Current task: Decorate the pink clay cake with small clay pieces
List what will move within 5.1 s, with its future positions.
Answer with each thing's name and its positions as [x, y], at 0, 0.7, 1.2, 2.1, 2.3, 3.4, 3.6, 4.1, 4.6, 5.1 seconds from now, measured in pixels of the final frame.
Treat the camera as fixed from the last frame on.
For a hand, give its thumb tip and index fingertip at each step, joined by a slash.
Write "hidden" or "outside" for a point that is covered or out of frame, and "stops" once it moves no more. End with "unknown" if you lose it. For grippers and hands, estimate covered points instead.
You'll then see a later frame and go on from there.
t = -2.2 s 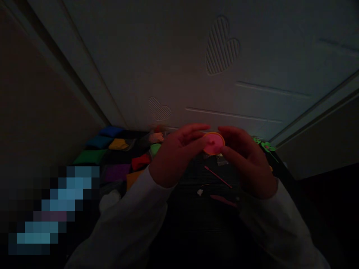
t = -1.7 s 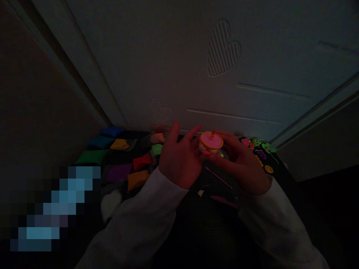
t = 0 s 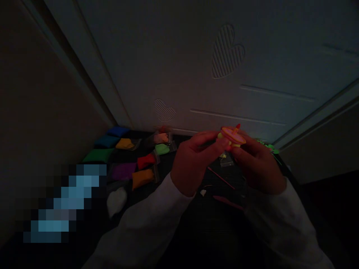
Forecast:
pink clay cake: [232, 137] [299, 148] [248, 211] [206, 212] [198, 207] [200, 205] stops
small white clay lump: [203, 192] [203, 192] [203, 192] [191, 173] [192, 173] [199, 173] stops
left hand: [226, 141]/[229, 133] [192, 122]/[199, 119] [217, 142]/[218, 135] [195, 177]/[195, 166] [191, 169]/[191, 167] [201, 170]/[198, 171] [201, 171]/[199, 170] stops
right hand: [230, 151]/[225, 132] [290, 159]/[293, 136] [242, 221]/[244, 202] [206, 221]/[207, 200] [199, 215]/[199, 196] [201, 176]/[199, 172] stops

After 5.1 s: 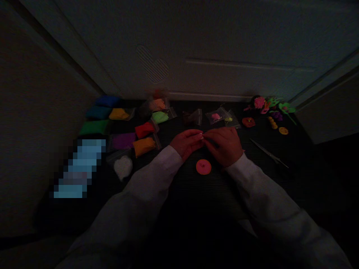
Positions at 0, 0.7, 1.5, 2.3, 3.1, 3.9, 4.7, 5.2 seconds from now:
right hand: [206, 140]/[203, 136] [205, 141]/[203, 138] [207, 141]/[206, 140] [226, 130]/[224, 130] [227, 135]/[226, 131] [235, 135]/[232, 136] [238, 135]/[236, 138] [235, 138]/[233, 128]

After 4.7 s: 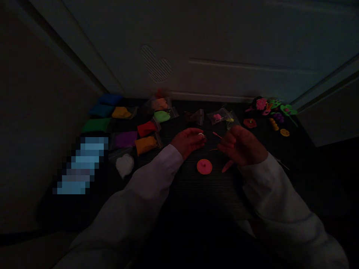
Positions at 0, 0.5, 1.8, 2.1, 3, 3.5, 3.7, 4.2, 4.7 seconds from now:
small white clay lump: [201, 134] [201, 135] [197, 138] [201, 135] hidden hidden hidden [196, 141] [195, 142]
left hand: [204, 137]/[202, 132] [204, 137]/[201, 133] [207, 141]/[199, 138] [204, 133]/[205, 134] [204, 135]/[204, 135] [205, 143]/[209, 143] stops
right hand: [240, 135]/[238, 138] [237, 138]/[235, 129] [241, 133]/[237, 134] [240, 127]/[235, 134] [236, 129]/[232, 134] [210, 142]/[210, 140] [208, 143]/[208, 140] [214, 140]/[210, 137] [222, 161]/[217, 158]

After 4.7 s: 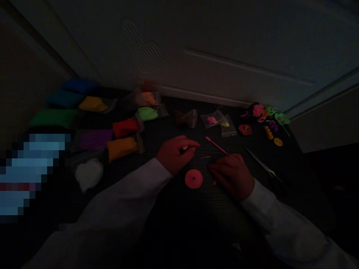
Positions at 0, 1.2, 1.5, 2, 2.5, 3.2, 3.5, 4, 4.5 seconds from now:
left hand: [194, 149]/[199, 147] [194, 146]/[195, 138] stops
right hand: [214, 172]/[208, 167] [217, 181]/[210, 170] [217, 180]/[211, 169] [217, 180]/[211, 169] [216, 182]/[209, 171] [217, 181]/[210, 169] [217, 181]/[211, 169] [226, 175]/[219, 168] [228, 179]/[221, 176]

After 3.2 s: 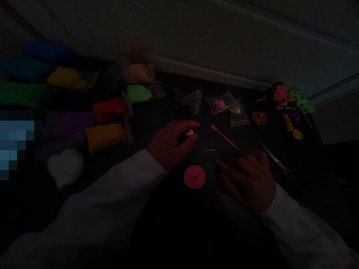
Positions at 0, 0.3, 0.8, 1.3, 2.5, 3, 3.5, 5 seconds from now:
pink plastic clay knife: [222, 178] [222, 178] [222, 178] [224, 176] [219, 161] [217, 164] [220, 161] [233, 160]
right hand: [222, 178]/[215, 164] [222, 178]/[216, 164] [233, 172]/[225, 163] [235, 177]/[227, 172] [226, 158]/[219, 156] [226, 160]/[219, 157] [231, 158]/[223, 156] [245, 159]/[249, 157]

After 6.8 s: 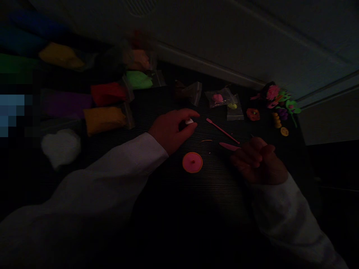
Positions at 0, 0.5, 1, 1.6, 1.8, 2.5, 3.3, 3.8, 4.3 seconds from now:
right hand: [266, 146]/[255, 154] [271, 146]/[261, 156] [276, 142]/[262, 155] [278, 138]/[262, 153] [276, 140]/[263, 147] [253, 148]/[249, 152] [221, 165]/[221, 155] [227, 164]/[225, 161] [223, 167]/[221, 162]

